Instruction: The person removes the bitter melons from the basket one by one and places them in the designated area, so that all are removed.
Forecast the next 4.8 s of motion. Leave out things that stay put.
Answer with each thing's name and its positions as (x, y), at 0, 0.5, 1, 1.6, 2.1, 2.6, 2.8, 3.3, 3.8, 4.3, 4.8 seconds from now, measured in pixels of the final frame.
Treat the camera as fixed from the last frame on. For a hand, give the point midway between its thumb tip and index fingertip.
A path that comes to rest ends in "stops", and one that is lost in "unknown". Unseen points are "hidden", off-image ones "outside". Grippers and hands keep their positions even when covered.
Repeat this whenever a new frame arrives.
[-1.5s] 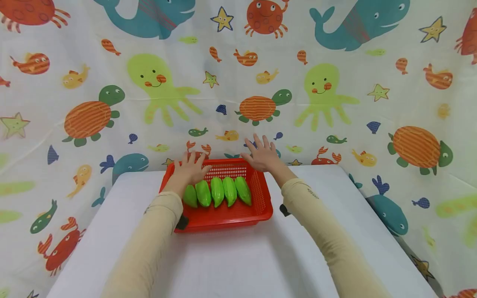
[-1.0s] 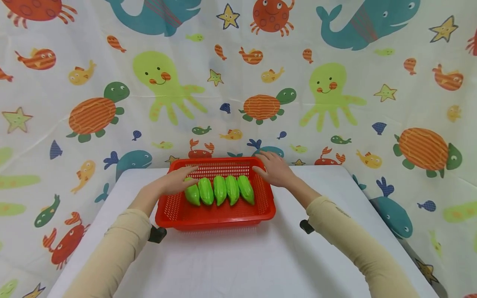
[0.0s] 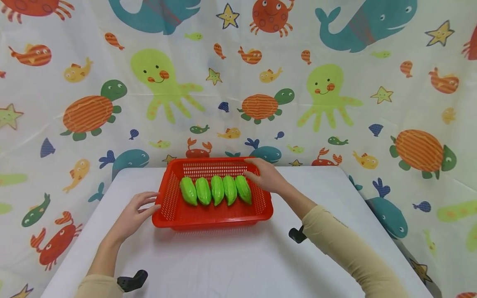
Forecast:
right hand: (240, 168) (211, 161) (197, 164) (189, 166) (185, 169) (181, 172) (180, 173) (177, 170) (176, 169) (175, 167) (178, 182)

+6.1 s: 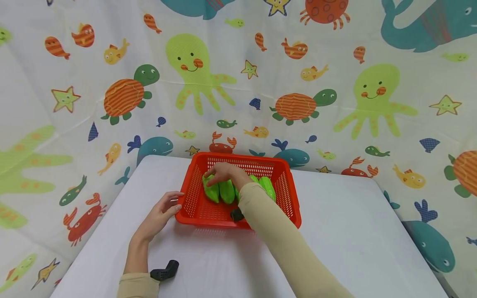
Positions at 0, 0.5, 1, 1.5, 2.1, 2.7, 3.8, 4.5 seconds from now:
green bitter melon: (211, 189) (210, 190) (210, 189) (212, 190) (213, 189) (213, 179) (232, 167) (265, 165)
right hand: (201, 182) (200, 183) (199, 184) (199, 185) (200, 186) (202, 175) (223, 162) (259, 159)

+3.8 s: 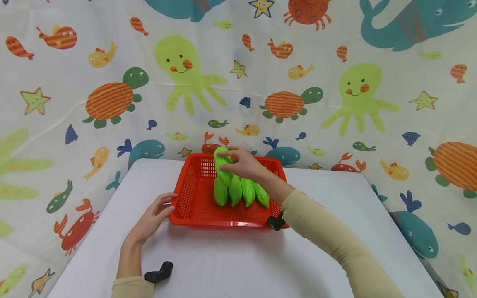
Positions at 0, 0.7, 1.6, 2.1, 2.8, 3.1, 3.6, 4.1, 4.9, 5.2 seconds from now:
green bitter melon: (223, 166) (257, 161) (285, 165) (299, 169) (307, 182) (306, 185) (302, 190) (301, 188) stops
right hand: (214, 161) (249, 157) (281, 160) (296, 166) (300, 180) (298, 182) (296, 186) (295, 185) stops

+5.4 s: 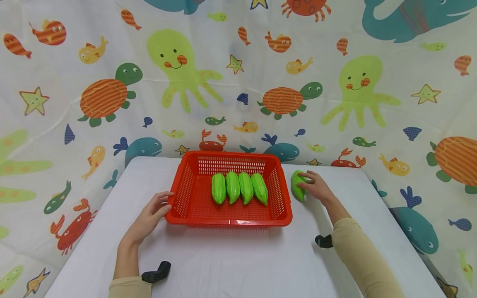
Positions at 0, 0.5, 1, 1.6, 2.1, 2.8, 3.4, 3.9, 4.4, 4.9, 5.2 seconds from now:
right hand: (294, 179) (303, 173) (302, 161) (289, 153) (278, 151) (254, 150) (230, 146) (216, 149) (210, 148) (211, 141) (208, 142)

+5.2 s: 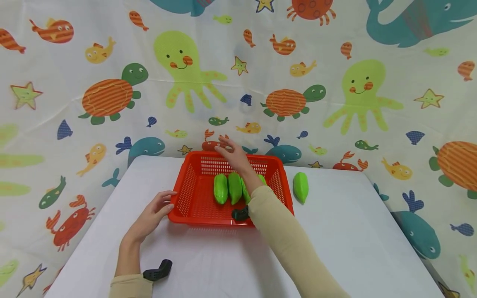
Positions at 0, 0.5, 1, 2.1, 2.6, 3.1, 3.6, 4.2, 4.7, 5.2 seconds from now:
green bitter melon: (221, 188) (221, 188) (221, 188) (220, 187) (220, 186) (220, 187) (219, 188) (220, 187) (215, 177) (216, 164)
right hand: (212, 142) (211, 166) (213, 176) (211, 184) (208, 188) (208, 188) (207, 189) (208, 188) (204, 175) (207, 162)

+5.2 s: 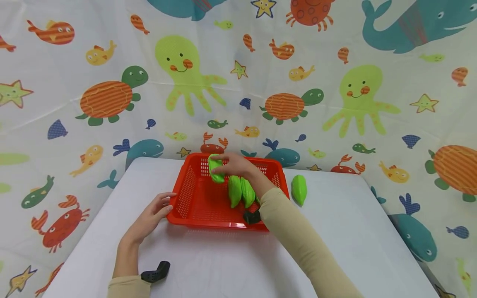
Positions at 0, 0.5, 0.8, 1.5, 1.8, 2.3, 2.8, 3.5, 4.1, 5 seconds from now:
green bitter melon: (216, 168) (227, 165) (247, 165) (293, 175) (310, 180) (320, 194) (316, 196) (313, 191) stops
right hand: (206, 166) (219, 162) (239, 160) (291, 167) (309, 173) (317, 187) (312, 190) (307, 185) (308, 184) (311, 170)

